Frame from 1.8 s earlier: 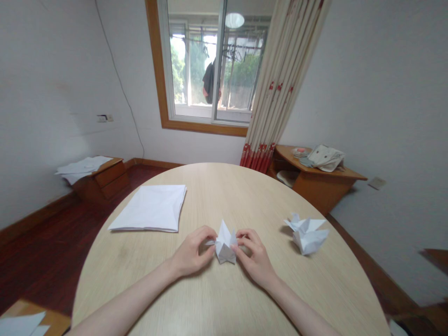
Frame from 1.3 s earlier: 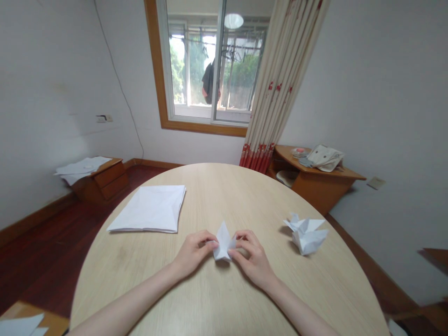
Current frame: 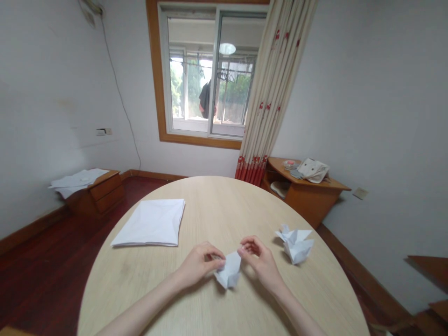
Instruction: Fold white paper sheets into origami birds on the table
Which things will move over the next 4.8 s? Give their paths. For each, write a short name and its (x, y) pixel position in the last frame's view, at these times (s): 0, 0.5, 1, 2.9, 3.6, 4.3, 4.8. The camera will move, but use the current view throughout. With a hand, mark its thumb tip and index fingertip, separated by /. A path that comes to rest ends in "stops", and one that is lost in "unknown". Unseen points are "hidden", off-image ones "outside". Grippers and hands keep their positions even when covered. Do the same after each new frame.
white origami bird: (229, 272) (245, 276) (270, 225) stops
left hand: (225, 264)/(225, 260) (233, 289)/(228, 260) (248, 222)/(244, 219) unknown
right hand: (238, 249)/(240, 247) (265, 258)/(265, 257) (303, 222)/(302, 213) (280, 211)/(281, 215) (227, 195)/(224, 197) (183, 222)/(181, 216) (177, 235)/(177, 216)

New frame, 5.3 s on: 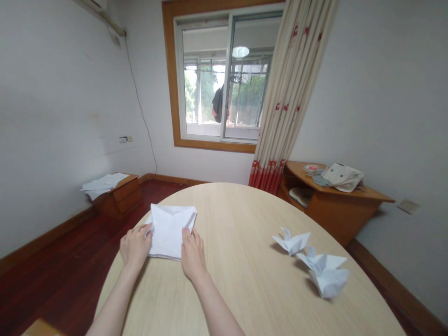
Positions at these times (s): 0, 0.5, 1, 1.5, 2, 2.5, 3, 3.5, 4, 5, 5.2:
square white paper sheet: (171, 230) (170, 227) (190, 228) (225, 256) (232, 272) (232, 272) (234, 270) (234, 270) (235, 270) (236, 263) (238, 262)
left hand: (148, 231)/(150, 226) (144, 227)/(145, 221) (164, 220)/(165, 214) (196, 251)/(206, 239) (202, 263)/(208, 261) (200, 267)/(212, 267) (218, 309)/(222, 267) (208, 322)/(224, 273) (201, 309)/(224, 279) (207, 268)/(208, 244) (204, 263)/(210, 247)
right hand: (186, 246)/(181, 228) (188, 243)/(186, 225) (210, 243)/(211, 222) (248, 267)/(244, 251) (263, 280)/(255, 273) (262, 283)/(247, 274) (258, 292)/(245, 274) outside/(246, 276) outside/(247, 281) (266, 278)/(267, 258) (270, 272)/(272, 253)

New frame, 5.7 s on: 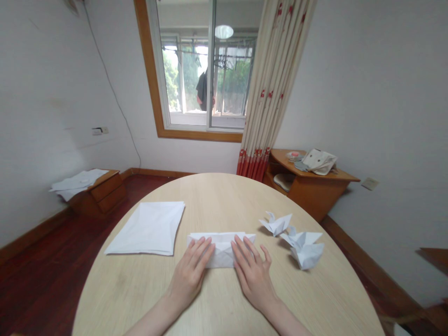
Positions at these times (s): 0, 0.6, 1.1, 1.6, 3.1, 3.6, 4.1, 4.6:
left hand: (199, 260)/(215, 246) (215, 256)/(218, 239) (219, 260)/(220, 242) (215, 264)/(217, 242) (203, 262)/(213, 243) (209, 255)/(212, 238) (213, 270)/(213, 235) (215, 272)/(215, 234)
right hand: (240, 262)/(232, 242) (227, 256)/(224, 236) (223, 261)/(221, 242) (226, 263)/(223, 242) (250, 259)/(238, 244) (243, 252)/(237, 239) (234, 264)/(234, 235) (235, 264)/(235, 234)

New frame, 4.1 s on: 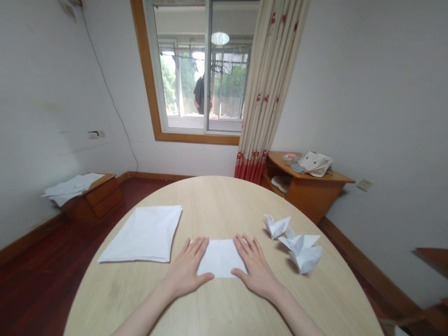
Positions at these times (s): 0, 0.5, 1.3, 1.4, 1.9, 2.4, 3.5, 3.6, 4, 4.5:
square white paper sheet: (221, 258) (222, 257) (221, 259) (222, 259) (219, 256) (220, 264) (225, 273) (225, 273) (224, 274) (226, 278)
left hand: (211, 276)/(210, 240) (213, 279)/(212, 238) (205, 260)/(216, 246) (204, 261)/(217, 248) (207, 269)/(213, 248) (211, 264)/(219, 253) (208, 269)/(213, 262) (209, 268)/(214, 264) (208, 265)/(213, 263) (214, 284)/(216, 248)
right hand: (232, 269)/(232, 240) (233, 269)/(233, 238) (236, 258)/(235, 234) (238, 256)/(235, 234) (244, 258)/(234, 239) (244, 261)/(231, 250) (240, 258)/(235, 251) (240, 259)/(235, 251) (236, 270)/(233, 250) (238, 279)/(238, 240)

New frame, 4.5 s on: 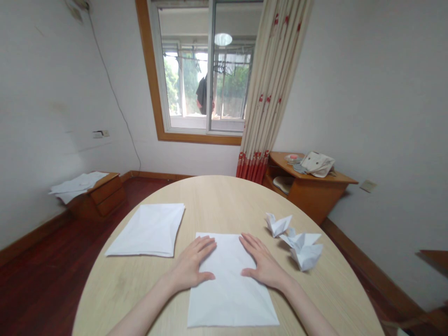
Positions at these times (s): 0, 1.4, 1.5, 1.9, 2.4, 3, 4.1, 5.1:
square white paper sheet: (228, 274) (229, 271) (228, 270) (227, 266) (229, 269) (230, 277) (236, 295) (228, 278)
left hand: (216, 280)/(218, 245) (213, 275)/(210, 229) (213, 271)/(210, 228) (212, 261)/(211, 228) (205, 250)/(211, 232) (210, 263)/(214, 251) (224, 274)/(230, 288) (223, 292)/(227, 264)
right hand: (239, 275)/(239, 238) (240, 268)/(249, 228) (240, 266)/(249, 227) (241, 257)/(251, 226) (242, 257)/(251, 225) (261, 264)/(258, 229) (251, 270)/(244, 270) (235, 280)/(229, 270)

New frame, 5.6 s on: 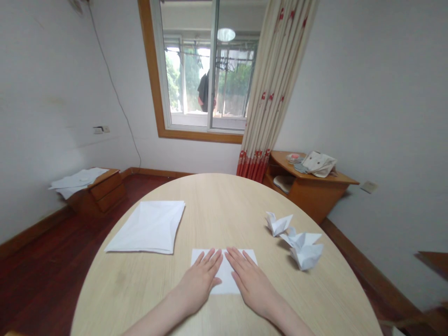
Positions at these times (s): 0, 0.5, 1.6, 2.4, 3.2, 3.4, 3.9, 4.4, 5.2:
square white paper sheet: (225, 272) (226, 270) (227, 272) (229, 277) (230, 285) (230, 284) (228, 287) (227, 276) (226, 270)
left hand: (219, 279)/(227, 257) (218, 278)/(221, 255) (215, 300)/(221, 257) (209, 259)/(220, 249) (204, 246)/(213, 238) (205, 251)/(216, 245) (211, 269)/(223, 258) (211, 261)/(216, 251) (208, 258)/(207, 234)
right hand: (232, 273)/(223, 254) (232, 274)/(231, 249) (237, 303)/(229, 254) (250, 274)/(240, 258) (253, 252)/(260, 229) (251, 254)/(254, 230) (245, 263)/(235, 262) (245, 265)/(235, 264) (245, 261)/(243, 239)

